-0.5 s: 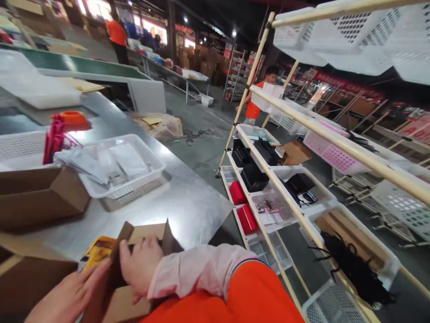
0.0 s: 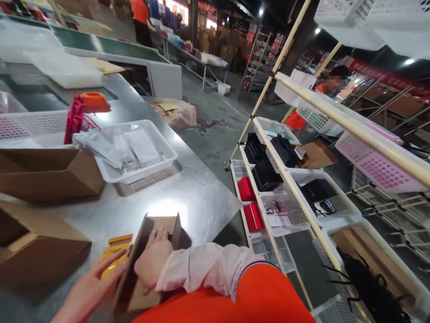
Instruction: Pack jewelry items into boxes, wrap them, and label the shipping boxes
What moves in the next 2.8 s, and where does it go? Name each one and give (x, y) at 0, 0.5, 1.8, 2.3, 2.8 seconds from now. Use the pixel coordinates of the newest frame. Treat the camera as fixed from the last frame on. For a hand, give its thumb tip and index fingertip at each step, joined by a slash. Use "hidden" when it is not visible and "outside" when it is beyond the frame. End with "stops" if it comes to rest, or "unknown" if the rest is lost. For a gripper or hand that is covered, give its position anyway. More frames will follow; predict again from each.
brown cardboard shipping box: (149, 265) (153, 243) (146, 247) (148, 242) (149, 238)
yellow tape dispenser: (116, 254) (116, 254) hidden (153, 206) (110, 264)
left hand: (127, 253)/(124, 250) (136, 248)/(130, 244) unknown
right hand: (132, 288)/(141, 253) (135, 308)/(113, 281) (100, 307)/(91, 291) unknown

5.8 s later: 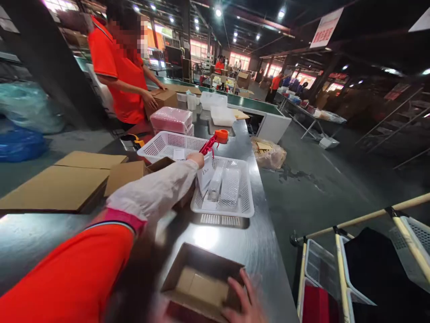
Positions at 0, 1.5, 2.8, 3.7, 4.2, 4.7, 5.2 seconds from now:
brown cardboard shipping box: (121, 224) (121, 224) (121, 224) (121, 224) (121, 224) (121, 224) (136, 242)
brown cardboard shipping box: hidden (206, 284) (194, 291) (194, 270) (199, 276) (253, 282) (252, 278)
white Dior paper bag: (205, 173) (203, 289) (195, 282) hidden hidden hidden hidden
bubble-wrapped jewelry box: (230, 187) (230, 187) (228, 187) (196, 286) (204, 279) (248, 280) (248, 280)
left hand: (206, 163)/(203, 160) (199, 276)/(200, 275) (225, 182)/(221, 176) (163, 297)/(183, 268) (178, 288)/(192, 271) (209, 187)/(212, 183) (212, 181)/(212, 178)

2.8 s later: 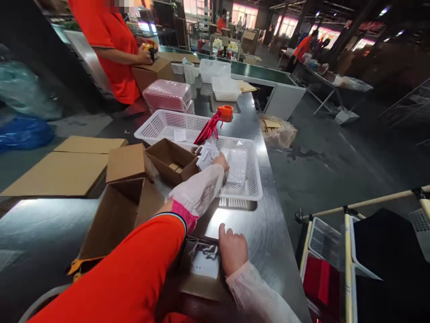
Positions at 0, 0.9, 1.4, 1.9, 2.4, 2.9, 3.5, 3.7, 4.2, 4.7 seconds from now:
brown cardboard shipping box: (124, 215) (124, 215) (124, 215) (124, 215) (138, 231) (150, 245) (123, 295) (123, 288) (160, 275) (163, 272)
brown cardboard shipping box: (205, 267) (204, 248) (209, 253) (263, 260) stops
white Dior paper bag: (207, 156) (207, 156) (207, 156) (207, 156) (214, 163) (170, 195) (161, 255) (171, 264) (176, 271) (182, 266)
bubble-wrapped jewelry box: (235, 168) (206, 267) (214, 255) (258, 261) stops
left hand: (232, 162)/(228, 156) (173, 278)/(191, 251) (189, 264)/(202, 249) (214, 168)/(218, 164) (218, 162)/(217, 159) (107, 182)/(121, 158) (121, 236)/(138, 226) (156, 235)/(162, 236) (158, 277)/(159, 280) (177, 259)/(176, 260)
right hand: (226, 234)/(223, 225) (217, 236)/(224, 232) (225, 236)/(223, 234) (280, 247)/(273, 237) (148, 268)/(150, 249) (178, 249)/(176, 257) (182, 292)/(179, 298) (179, 300)/(176, 302) (180, 295)/(176, 297) (183, 292)/(178, 298)

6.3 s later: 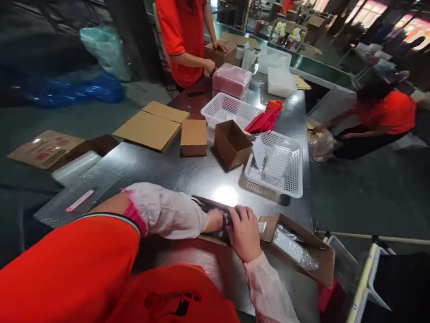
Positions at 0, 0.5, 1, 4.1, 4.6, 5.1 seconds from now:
brown cardboard shipping box: (216, 223) (222, 216) (221, 205) (219, 230) (219, 230) hidden
white Dior paper bag: (218, 229) (197, 205) hidden hidden hidden hidden
bubble-wrapped jewelry box: (276, 164) (276, 164) (276, 164) (218, 264) (213, 227) hidden
right hand: (229, 224)/(228, 213) (234, 209)/(232, 209) (230, 206)/(227, 194) unknown

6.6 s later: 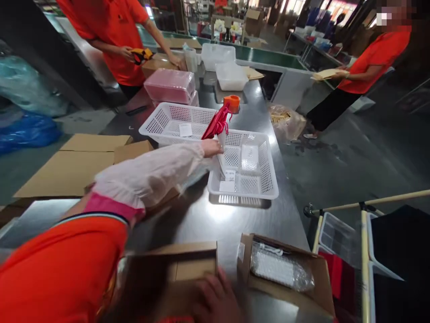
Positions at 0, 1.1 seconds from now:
brown cardboard shipping box: (171, 283) (184, 283)
white Dior paper bag: (221, 153) (169, 303)
left hand: (219, 153)/(222, 155) (176, 281)/(178, 282)
right hand: (190, 301)/(193, 292) (194, 316)/outside

